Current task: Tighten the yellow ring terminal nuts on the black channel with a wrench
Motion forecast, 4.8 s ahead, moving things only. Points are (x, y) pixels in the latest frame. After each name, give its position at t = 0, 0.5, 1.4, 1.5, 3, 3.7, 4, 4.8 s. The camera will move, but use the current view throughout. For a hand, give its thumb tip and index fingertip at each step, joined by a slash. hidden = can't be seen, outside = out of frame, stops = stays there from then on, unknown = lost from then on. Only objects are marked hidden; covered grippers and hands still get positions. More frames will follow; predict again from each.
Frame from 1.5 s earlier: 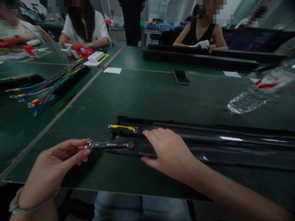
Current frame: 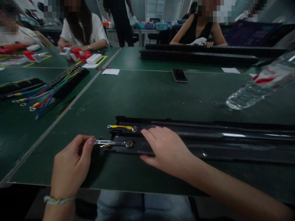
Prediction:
silver combination wrench: (112, 143) (112, 145) (115, 137) (114, 139) (116, 137) (112, 147) (111, 142) (112, 138)
left hand: (94, 139)/(94, 140) (96, 143)/(95, 143) (111, 153)/(101, 128) (116, 156)/(101, 132) (119, 151)/(107, 127) (98, 147)/(98, 146) (90, 143)/(91, 135) (92, 140)/(91, 129)

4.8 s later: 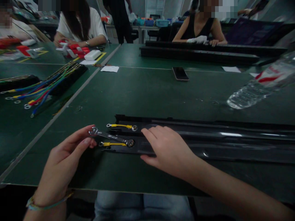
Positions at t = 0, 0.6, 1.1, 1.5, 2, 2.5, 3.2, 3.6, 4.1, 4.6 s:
silver combination wrench: (112, 138) (111, 142) (113, 136) (113, 136) (115, 129) (111, 125) (110, 124) (105, 132) (111, 125) (106, 130)
left hand: (91, 140)/(90, 127) (89, 145)/(91, 137) (92, 132)/(96, 127) (93, 132)/(96, 126) (97, 123)/(98, 119) (96, 118)/(96, 117) (93, 116)/(94, 114) (82, 137)/(83, 127) (94, 120)/(98, 114) (85, 134)/(89, 127)
right hand: (143, 155)/(143, 133) (143, 155)/(142, 132) (143, 156)/(142, 133) (143, 157)/(143, 132) (141, 149)/(143, 126) (137, 145)/(139, 122) (134, 142)/(136, 120) (138, 141)/(140, 121) (143, 140)/(143, 120) (142, 140)/(143, 121)

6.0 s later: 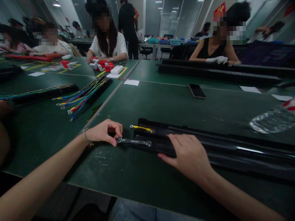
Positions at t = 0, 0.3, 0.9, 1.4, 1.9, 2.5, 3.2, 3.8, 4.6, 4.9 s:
silver combination wrench: (134, 142) (136, 138) (134, 143) (132, 146) (135, 142) (134, 141) (133, 144) (133, 143) (132, 148) (135, 142)
left hand: (117, 146)/(119, 139) (121, 135)/(125, 130) (119, 141)/(122, 136) (115, 148)/(118, 141) (121, 138)/(123, 132) (120, 136)/(123, 131) (117, 141)/(119, 136) (118, 139)/(120, 135) (112, 150)/(116, 143) (120, 135)/(124, 133)
right hand: (161, 153)/(169, 136) (162, 156)/(169, 140) (162, 162)/(169, 144) stops

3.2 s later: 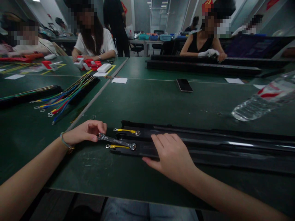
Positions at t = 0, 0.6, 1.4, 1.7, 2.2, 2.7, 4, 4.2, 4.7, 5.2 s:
left hand: (99, 139)/(102, 135) (100, 138)/(103, 133) (93, 149)/(98, 142) (103, 134)/(107, 131) (102, 134)/(107, 132) (92, 152)/(99, 143) (92, 152)/(99, 144) (95, 145)/(102, 140) (102, 134)/(108, 131) (94, 148)/(101, 141)

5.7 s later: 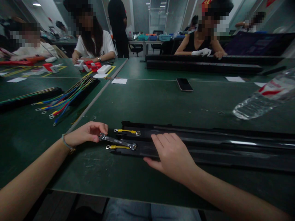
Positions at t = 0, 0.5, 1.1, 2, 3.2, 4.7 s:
silver combination wrench: (118, 142) (117, 142) (117, 142) (115, 148) (116, 143) (119, 141)
left hand: (100, 139)/(104, 136) (99, 141)/(105, 137) (99, 141)/(104, 136) (91, 153)/(97, 145) (97, 141)/(100, 137) (102, 137)/(103, 133)

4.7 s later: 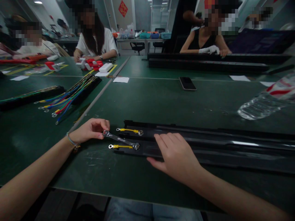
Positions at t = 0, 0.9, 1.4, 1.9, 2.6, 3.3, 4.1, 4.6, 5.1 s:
silver combination wrench: (121, 140) (122, 143) (123, 140) (119, 147) (123, 140) (119, 146) (122, 141) (119, 145) hidden
left hand: (105, 136)/(106, 132) (105, 144)/(107, 140) (106, 137)/(112, 131) (98, 151)/(104, 145) (106, 136)/(113, 132) (99, 149)/(104, 144) (104, 138)/(111, 132) (100, 147)/(106, 142) unknown

